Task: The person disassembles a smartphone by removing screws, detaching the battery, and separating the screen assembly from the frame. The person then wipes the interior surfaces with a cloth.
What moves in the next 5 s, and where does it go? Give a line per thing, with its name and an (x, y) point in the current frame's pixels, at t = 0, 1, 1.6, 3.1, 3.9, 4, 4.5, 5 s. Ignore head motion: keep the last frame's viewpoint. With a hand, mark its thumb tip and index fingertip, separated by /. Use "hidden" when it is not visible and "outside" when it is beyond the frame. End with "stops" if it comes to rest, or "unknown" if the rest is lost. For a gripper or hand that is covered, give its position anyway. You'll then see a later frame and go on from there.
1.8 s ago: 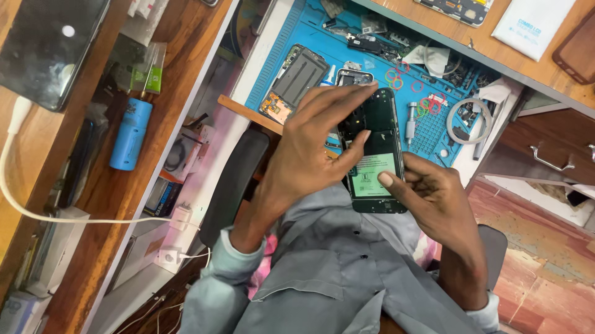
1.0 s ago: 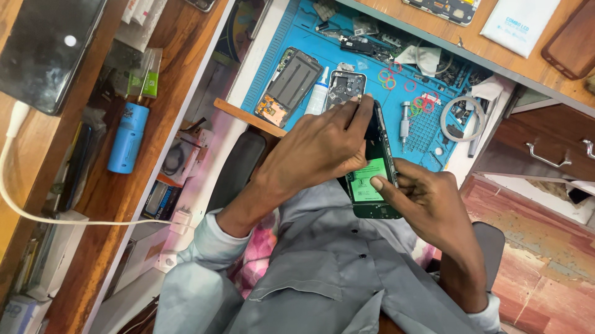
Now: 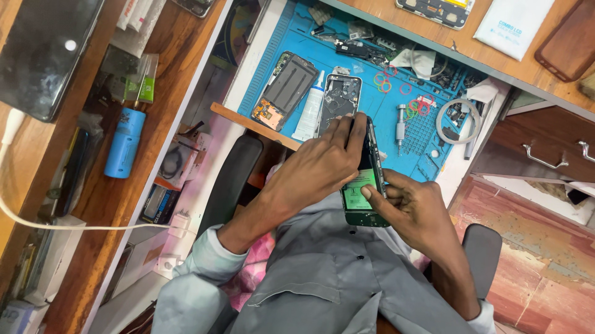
opened black smartphone: (364, 171) (370, 162) (369, 169) (365, 178) (343, 172) (339, 171) (328, 174) (319, 176)
silver precision screwdriver: (401, 126) (401, 126) hidden (467, 117) (405, 125) (408, 124) (385, 125) (396, 89)
phone battery with white label: (360, 187) (371, 179) (367, 190) (363, 199) (346, 190) (342, 190) (331, 191) (323, 188)
black motherboard cover: (367, 144) (369, 124) (372, 133) (367, 142) (342, 133) (338, 132) (325, 137) (314, 143)
left hand: (355, 168)/(357, 112) (356, 152)/(340, 96) (372, 161)/(372, 107) (379, 160)/(379, 112) (357, 146)/(351, 108) (352, 145)/(348, 109) (339, 147)/(332, 112) (328, 150)/(319, 122)
right hand: (366, 192)/(367, 185) (384, 188)/(373, 174) (419, 123)/(418, 126) (441, 120)/(542, 104) (433, 125)/(444, 112) (442, 121)/(448, 100) (409, 118)/(423, 98) (394, 87)/(397, 73)

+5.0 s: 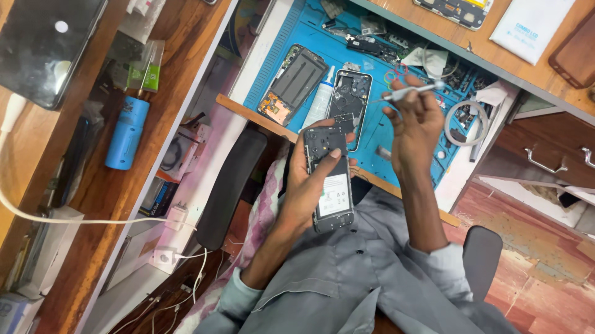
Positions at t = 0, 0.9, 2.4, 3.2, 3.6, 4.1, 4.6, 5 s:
silver precision screwdriver: (409, 91) (404, 89) (363, 127) (387, 90) (402, 87) (375, 119) (350, 139) (357, 130)
phone battery with white label: (333, 190) (330, 188) (338, 193) (332, 193) (332, 193) (342, 198) (340, 198) (340, 193)
black motherboard cover: (325, 144) (324, 142) (335, 143) (329, 144) (331, 144) (341, 149) (338, 149) (338, 145)
left hand: (340, 152)/(331, 122) (339, 149)/(332, 121) (354, 156)/(343, 122) (339, 170)/(336, 121) (344, 166)/(339, 123) (354, 165)/(347, 125) (353, 164)/(348, 129) (350, 168)/(346, 125)
right hand: (409, 90)/(412, 75) (402, 85)/(403, 76) (392, 115)/(379, 94) (390, 86)/(387, 87) (402, 81)/(401, 74) (359, 124)/(412, 83) (377, 140)/(368, 123) (382, 128)/(383, 96)

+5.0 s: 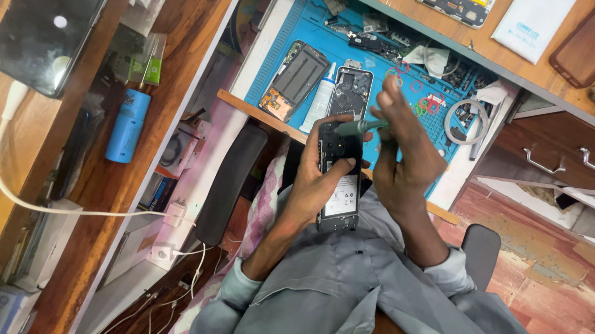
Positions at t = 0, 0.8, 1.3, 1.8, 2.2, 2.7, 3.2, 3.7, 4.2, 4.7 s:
opened black smartphone: (339, 176) (331, 177) (330, 178) (337, 179) (337, 179) (339, 179) (339, 178) (322, 170) (334, 172) (334, 175)
silver precision screwdriver: (359, 127) (377, 89) (387, 100) (364, 115) (387, 99) (362, 116) (389, 98) (384, 90) (385, 128) (363, 165)
phone battery with white label: (341, 191) (332, 192) (332, 192) (339, 194) (339, 193) (341, 194) (338, 191) (324, 180) (334, 185) (332, 188)
black motherboard cover: (339, 142) (333, 143) (333, 144) (338, 147) (339, 144) (340, 148) (341, 143) (316, 136) (338, 136) (342, 136)
left hand: (351, 166)/(348, 122) (340, 174)/(339, 121) (340, 172)/(339, 124) (348, 169)/(342, 119) (347, 171)/(347, 121) (350, 169)/(341, 123) (348, 169)/(346, 122) (324, 155)/(321, 116) (311, 123)/(342, 110) (316, 125)/(346, 111)
right hand: (384, 125)/(387, 93) (385, 85)/(379, 86) (385, 112)/(414, 81) (353, 119)/(419, 73) (374, 108)/(415, 62) (349, 125)/(360, 94) (381, 108)/(385, 86) (376, 94)/(380, 87) (343, 158)/(372, 117) (353, 165)/(359, 146)

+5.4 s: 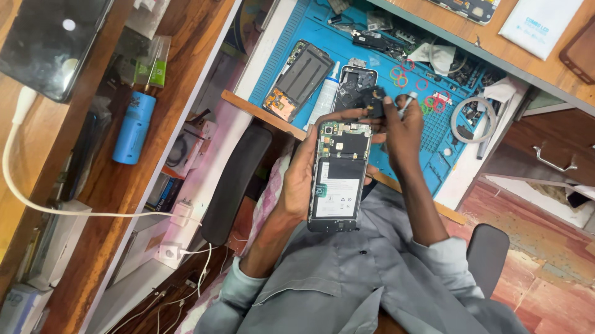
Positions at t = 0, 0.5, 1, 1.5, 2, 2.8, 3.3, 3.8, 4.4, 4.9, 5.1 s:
opened black smartphone: (339, 175) (343, 176) (355, 173) (359, 171) (355, 173) (360, 173) (401, 159) (445, 216) (418, 172) (417, 169) (412, 167)
silver precision screwdriver: (407, 104) (410, 114) (413, 125) stops
phone battery with white label: (337, 190) (341, 191) (353, 188) (357, 186) (353, 187) (358, 187) (388, 178) (407, 230) (405, 197) (402, 191) (399, 189)
black motherboard cover: (372, 101) hidden hidden hidden hidden hidden hidden (362, 125) stops
left hand: (307, 124)/(355, 113) (310, 122)/(357, 115) (332, 127)/(366, 108) (331, 122)/(372, 111) (333, 123)/(369, 110) (353, 127)/(374, 105) (389, 165)/(377, 130) (441, 249)/(435, 239) (417, 180)/(417, 169) (397, 156)/(397, 141) (392, 152)/(394, 135)
right hand: (388, 97)/(394, 105) (358, 116)/(371, 111) (415, 120)/(422, 116) (407, 136)/(417, 125) (373, 153)/(382, 146) (387, 134)/(394, 105) (449, 140)/(457, 127) (510, 210)/(524, 186) (454, 148)/(477, 127) (470, 137)/(481, 117) (462, 135)/(476, 114)

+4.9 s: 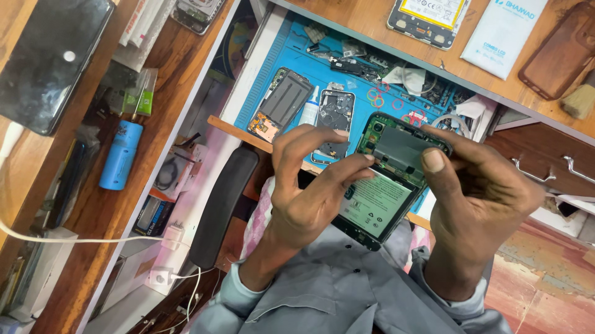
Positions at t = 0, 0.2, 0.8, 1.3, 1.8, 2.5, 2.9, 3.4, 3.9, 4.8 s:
opened black smartphone: (388, 181) (384, 179) (382, 180) (404, 191) (411, 204) (337, 145) (335, 143) (293, 147) (317, 155) (328, 172)
phone battery with white label: hidden hidden hidden (392, 208) (387, 222) (325, 152) (320, 149) (365, 147) (395, 137) (380, 135)
left hand: (371, 170)/(367, 157) (366, 166)/(364, 151) (354, 165)/(358, 152) (361, 212)/(366, 196) (370, 205)/(348, 149) (298, 128)/(333, 91) (302, 129)/(328, 92) (235, 126)/(275, 88) (316, 163)/(305, 91) (304, 131)/(324, 104)
right hand: (432, 150)/(441, 131) (425, 149)/(436, 129) (416, 149)/(426, 134) (465, 180)/(454, 155) (487, 175)/(469, 153) (326, 177)/(345, 166) (337, 177)/(346, 175) (434, 138)/(432, 145) (399, 129)/(410, 133) (383, 132)/(389, 127)

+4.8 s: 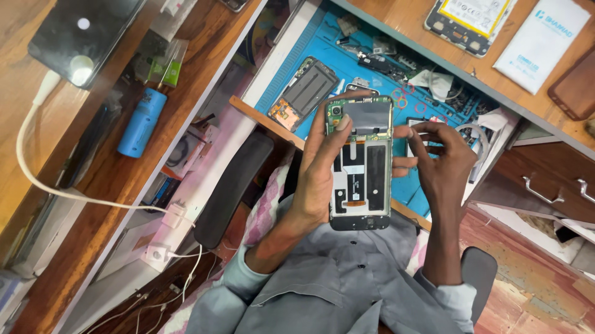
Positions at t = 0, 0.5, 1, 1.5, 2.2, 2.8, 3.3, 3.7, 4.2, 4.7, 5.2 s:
opened black smartphone: (360, 163) (369, 165) (363, 165) (364, 165) (358, 152) (343, 131) (353, 134) (349, 134) (348, 126) (344, 123) (339, 119)
silver precision screwdriver: (419, 139) (419, 139) (419, 139) (419, 139) (419, 139) (419, 139) (419, 139) (421, 161) (443, 161) (415, 143) (417, 150)
left hand: (342, 119)/(365, 94) (359, 117)/(381, 99) (356, 122)/(367, 99) (355, 124)/(370, 97) (338, 110)/(364, 91) (323, 99)/(320, 77) (329, 110)/(345, 92) (323, 113)/(357, 98) (314, 102)/(364, 91) (308, 96)/(369, 83) (308, 100)/(350, 82)
right hand: (411, 132)/(417, 128) (376, 141)/(416, 126) (375, 147)/(383, 136) (375, 144)/(382, 136) (358, 148)/(376, 136) (394, 148)/(404, 138) (415, 153)/(428, 147) (419, 173)/(431, 155) (429, 170)/(434, 149) (394, 153)/(448, 120) (392, 155)/(422, 137)

